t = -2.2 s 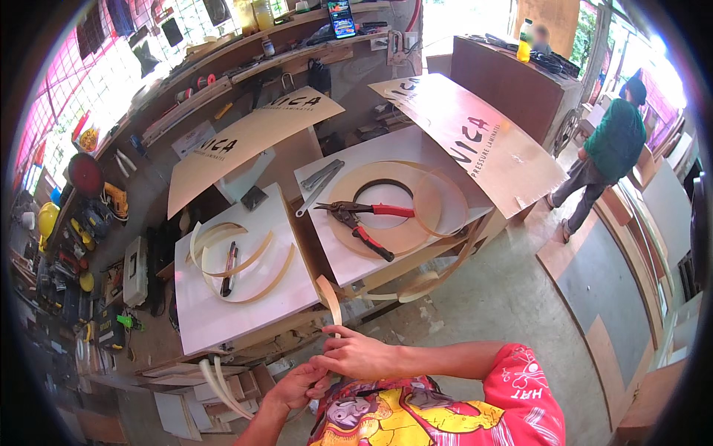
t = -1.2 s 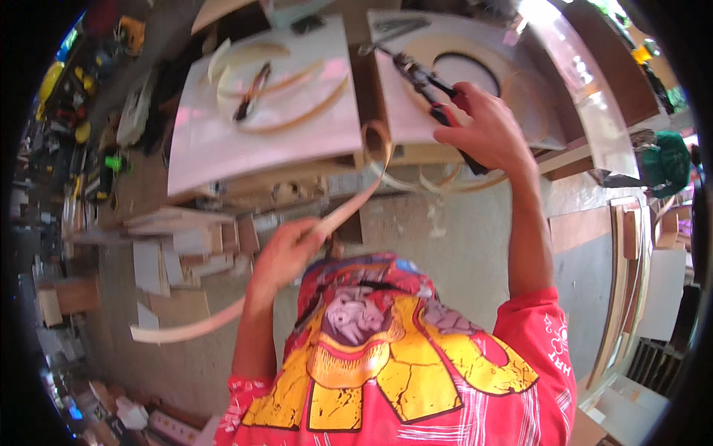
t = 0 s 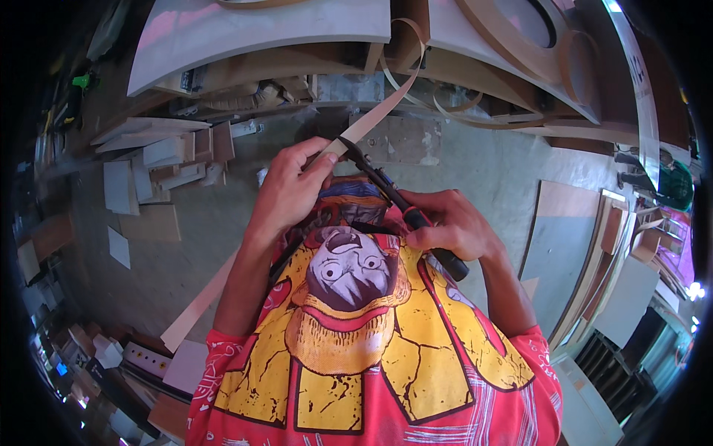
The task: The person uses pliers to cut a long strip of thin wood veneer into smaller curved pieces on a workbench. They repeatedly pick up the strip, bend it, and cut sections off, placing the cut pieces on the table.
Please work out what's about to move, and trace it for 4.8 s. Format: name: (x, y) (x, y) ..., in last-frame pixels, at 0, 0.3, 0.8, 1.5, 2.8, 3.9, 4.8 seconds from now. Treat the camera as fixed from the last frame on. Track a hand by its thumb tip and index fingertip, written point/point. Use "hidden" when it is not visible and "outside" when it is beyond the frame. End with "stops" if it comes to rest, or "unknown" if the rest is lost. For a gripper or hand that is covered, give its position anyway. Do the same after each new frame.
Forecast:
red-handled snips: (399, 203) (405, 196) (403, 196) (400, 190) (521, 11) (542, 18) outside
short curved veneer strip: (217, 284) (223, 280) (217, 296) (214, 292) (143, 13) outside outside
long veneer strip: (407, 98) (415, 93) (420, 93) (423, 99) hidden hidden hidden
left hand: (333, 155)/(336, 160) (340, 150)/(340, 153) (340, 149)/(340, 152) (340, 146)/(344, 152) (291, 40)/(256, 63) (346, 19)/outside outside
right hand: (410, 241)/(396, 199) (415, 236)/(406, 195) (416, 236)/(402, 196) (409, 232)/(410, 193) (521, 27)/(540, 10) (525, 44)/(560, 40) outside

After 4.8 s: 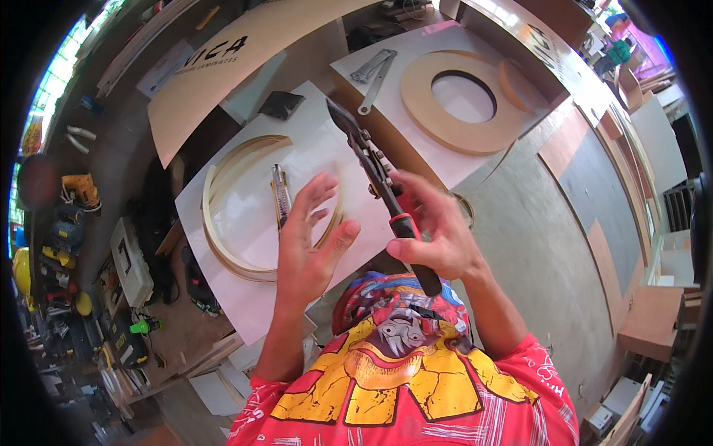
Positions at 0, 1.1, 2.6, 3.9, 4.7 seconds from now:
red-handled snips: (384, 190) (513, 213) (179, 297) hidden hidden
long veneer strip: hidden hidden hidden (504, 106) (483, 130)
roll of veneer edging: (463, 100) (463, 100) (463, 100) (463, 100) (442, 110)
left hand: (357, 222)/(324, 176) (504, 221)/(467, 144) (183, 309)/(174, 307) (417, 201)/(432, 149) (447, 156)/(436, 126)
right hand: (391, 244)/(390, 181) (546, 253)/(485, 239) (368, 182)/(358, 166) (474, 114)/(471, 103) (481, 85)/(487, 90)

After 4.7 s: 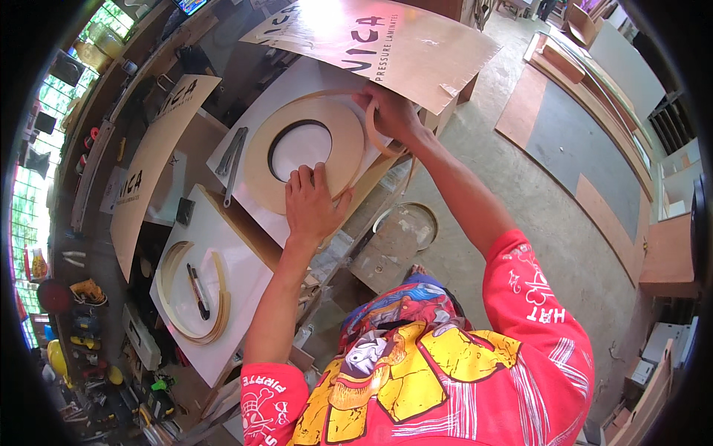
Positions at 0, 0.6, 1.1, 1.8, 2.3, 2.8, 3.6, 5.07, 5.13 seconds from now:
long veneer strip: (381, 143) (437, 145) (428, 144) (439, 141) (434, 160) (442, 176) (410, 224) (422, 238) (420, 242)
roll of veneer edging: (303, 153) (304, 153) (306, 154) (315, 151) (309, 156) (302, 155) (308, 151) (276, 148) (276, 148)
printed laminate sheet: (379, 42) (379, 42) (379, 42) (379, 42) (379, 42) (379, 42) (379, 42) (342, 49) (338, 50)
left hand: (348, 190)/(322, 166) (340, 195)/(324, 162) (334, 199)/(326, 164) (343, 195)/(331, 163) (331, 203)/(324, 173) (328, 201)/(319, 169) (333, 193)/(322, 159) (386, 78)/(370, 71) (384, 79)/(369, 72)
right hand: (355, 98)/(367, 98) (432, 119)/(421, 97) (432, 109)/(434, 89) (445, 104)/(457, 89) (448, 113)/(448, 105) (454, 134)/(454, 131) (440, 170)/(442, 170) (456, 202)/(458, 192) (452, 206)/(454, 194)

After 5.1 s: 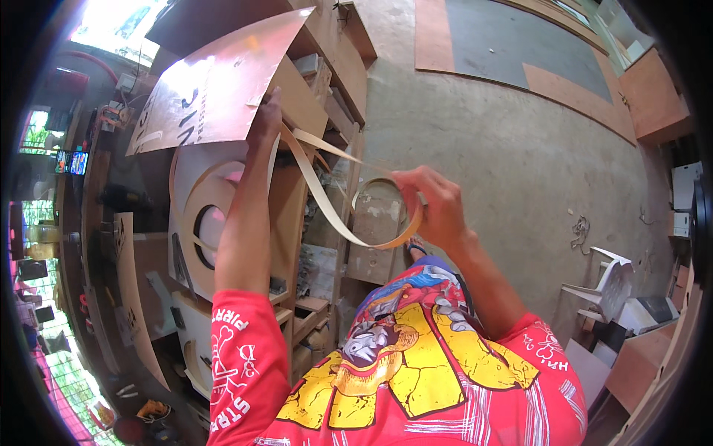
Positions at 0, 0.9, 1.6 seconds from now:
long veneer strip: (384, 245) (383, 223) (356, 229)
printed laminate sheet: (217, 89) (222, 67) (224, 67)
left hand: (276, 87)/(260, 88) (285, 74)/(271, 73) (290, 69)/(277, 62)
right hand: (401, 188)/(395, 177) (398, 178)/(376, 169) (386, 209)/(382, 208)

